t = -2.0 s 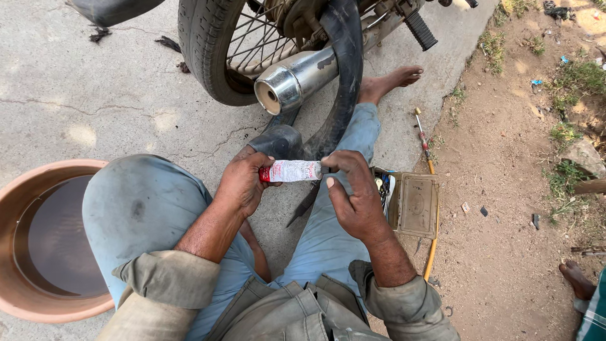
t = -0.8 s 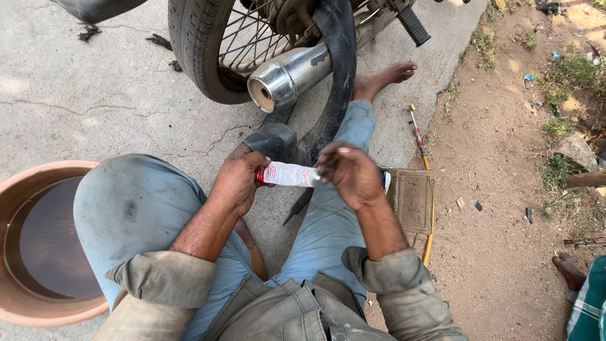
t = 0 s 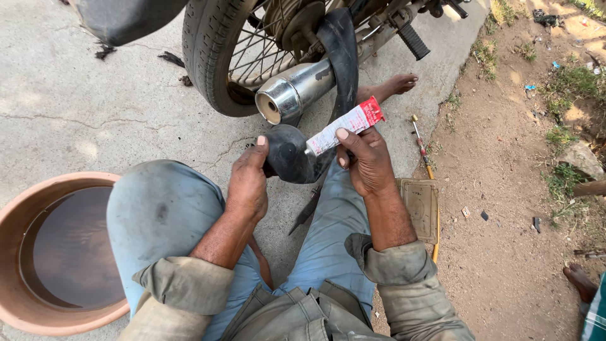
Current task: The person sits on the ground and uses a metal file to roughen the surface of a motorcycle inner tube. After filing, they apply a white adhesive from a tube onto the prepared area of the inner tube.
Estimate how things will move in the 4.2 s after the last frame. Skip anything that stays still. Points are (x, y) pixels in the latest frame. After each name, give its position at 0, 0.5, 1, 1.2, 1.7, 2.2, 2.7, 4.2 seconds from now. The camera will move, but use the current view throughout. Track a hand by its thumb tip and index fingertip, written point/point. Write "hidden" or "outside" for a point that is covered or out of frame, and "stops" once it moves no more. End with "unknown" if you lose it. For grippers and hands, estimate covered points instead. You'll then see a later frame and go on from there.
red and white adhesive tube: (346, 126) (339, 119) (334, 120) (336, 119) (336, 117) (336, 123) (330, 123) (366, 109)
black rubber inner tube: (334, 116) (325, 147) (323, 148) (325, 148) (324, 147) (322, 151) (322, 152) (333, 137)
left hand: (260, 143)/(275, 149) (270, 141)/(284, 152) (271, 141)/(285, 153) (271, 141)/(285, 152) (268, 140)/(283, 152) (267, 138)/(283, 151) (271, 139)/(285, 150) (272, 146)/(279, 156)
right hand: (342, 131)/(341, 127) (339, 118)/(338, 120) (330, 120)/(329, 123) (332, 117)/(332, 121) (333, 116)/(332, 120) (337, 121)/(335, 125) (328, 121)/(327, 126) (382, 108)/(373, 111)

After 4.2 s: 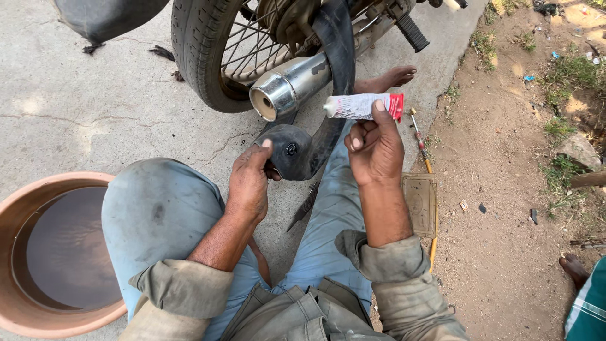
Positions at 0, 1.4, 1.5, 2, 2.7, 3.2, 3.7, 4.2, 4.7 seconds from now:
red and white adhesive tube: (364, 106) (269, 165) (271, 166) (274, 165) (266, 164) (267, 164) (271, 161) (279, 167) (279, 167)
small black cap: hidden (316, 168) (313, 166) (294, 154) (302, 168) (297, 167) (304, 162) (292, 158) (286, 162)
black rubber inner tube: (329, 134) (327, 126) (329, 126) (330, 120) (327, 130) (329, 129) (328, 129) (331, 119) (332, 117)
left hand: (267, 145)/(275, 156) (281, 169)/(268, 149) (281, 170)/(268, 151) (283, 167)/(268, 151) (293, 167)/(285, 149) (291, 169)/(283, 144) (285, 166)/(282, 148) (291, 174)/(282, 158) (291, 173)/(281, 160)
right hand: (380, 104)/(370, 108) (328, 163)/(316, 165) (325, 163)/(312, 159) (299, 161)/(295, 149) (307, 169)/(304, 159) (303, 171)/(300, 163) (313, 163)/(307, 155) (296, 160)/(291, 150) (288, 164)/(284, 155)

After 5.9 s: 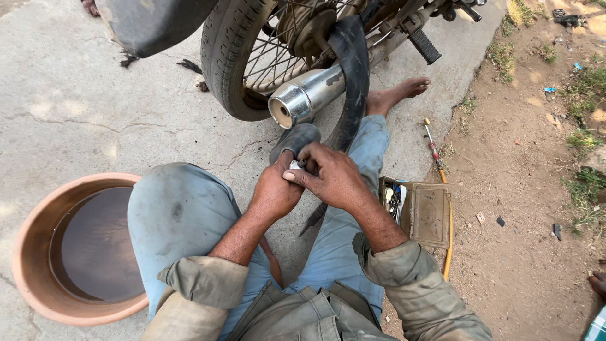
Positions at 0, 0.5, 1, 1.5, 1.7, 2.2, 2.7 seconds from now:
red and white adhesive tube: (294, 167) (396, 127) (373, 139) (335, 134) (335, 135) (334, 136) (328, 134)
black rubber inner tube: (347, 125) (341, 138) (354, 126) (341, 112) stops
left hand: (305, 175)/(294, 162) (272, 140)/(268, 146) (266, 137)/(281, 137) (271, 137)/(288, 139) (272, 136)/(290, 138) stops
right hand: (291, 174)/(306, 166) (436, 137)/(429, 128) (343, 155)/(347, 139) (309, 145)/(317, 132) (309, 148)/(320, 135) (310, 149)/(317, 136) (304, 149)/(310, 140)

